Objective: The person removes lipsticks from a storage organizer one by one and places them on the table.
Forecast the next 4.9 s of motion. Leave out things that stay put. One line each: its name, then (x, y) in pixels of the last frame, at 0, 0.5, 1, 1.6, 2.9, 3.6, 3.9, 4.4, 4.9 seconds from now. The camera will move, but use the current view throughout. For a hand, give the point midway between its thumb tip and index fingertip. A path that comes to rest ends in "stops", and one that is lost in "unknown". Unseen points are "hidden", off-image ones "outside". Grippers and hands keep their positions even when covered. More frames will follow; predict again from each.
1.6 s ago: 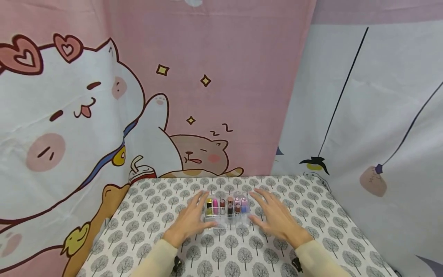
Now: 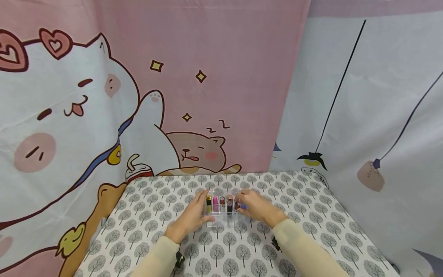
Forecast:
short reddish-brown lipstick: (237, 205) (238, 205) (238, 205) (238, 200) (247, 186) (261, 184) (264, 186) (264, 194) (262, 196)
right hand: (242, 207) (241, 207) (242, 208) (240, 203) (249, 187) (263, 186) (266, 188) (265, 195) (264, 199)

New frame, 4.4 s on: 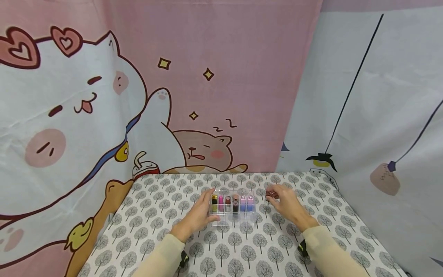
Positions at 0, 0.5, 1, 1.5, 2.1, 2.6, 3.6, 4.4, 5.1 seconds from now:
right hand: (272, 196) (270, 199) (270, 201) (269, 200) (271, 198) (270, 197) (260, 196) (249, 200) (240, 204)

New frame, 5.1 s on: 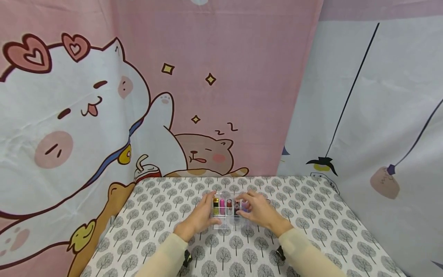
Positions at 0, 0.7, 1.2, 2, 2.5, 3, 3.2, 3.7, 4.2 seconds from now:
black lipstick with clear cap: (237, 209) (237, 209) (237, 209) (237, 210) (237, 210) (237, 208) (238, 207) (242, 205) (246, 202)
right hand: (241, 207) (240, 208) (239, 207) (239, 209) (240, 206) (241, 203) (242, 201) (245, 199) (251, 196)

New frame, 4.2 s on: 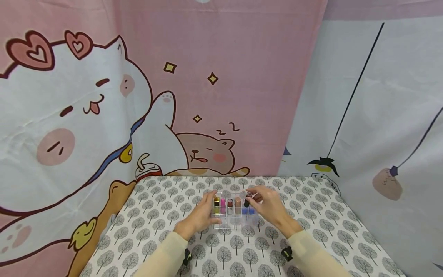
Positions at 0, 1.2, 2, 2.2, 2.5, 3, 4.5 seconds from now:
black lipstick with clear cap: (247, 202) (266, 194) (280, 194) (281, 196) (281, 201) (278, 206) (275, 208)
right hand: (252, 196) (272, 188) (286, 189) (286, 191) (286, 195) (282, 201) (280, 203)

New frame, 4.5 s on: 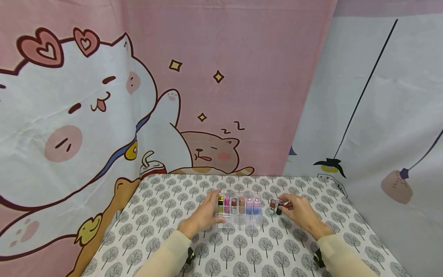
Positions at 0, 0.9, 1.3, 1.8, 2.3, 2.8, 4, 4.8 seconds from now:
right hand: (285, 204) (287, 201) (285, 198) (275, 195) (263, 201) (260, 203) stops

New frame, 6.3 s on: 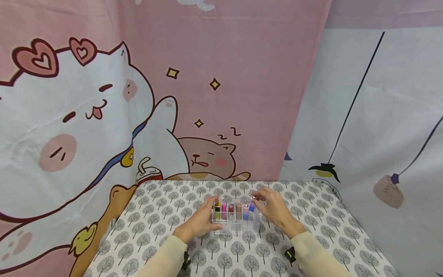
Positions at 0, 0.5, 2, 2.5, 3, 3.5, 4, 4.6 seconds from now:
pink-to-blue gradient lipstick: (252, 206) (255, 203) (278, 198) (285, 200) (287, 205) (286, 211) (285, 214) (285, 215)
right hand: (257, 200) (260, 197) (284, 192) (291, 193) (293, 198) (292, 204) (290, 208) (289, 208)

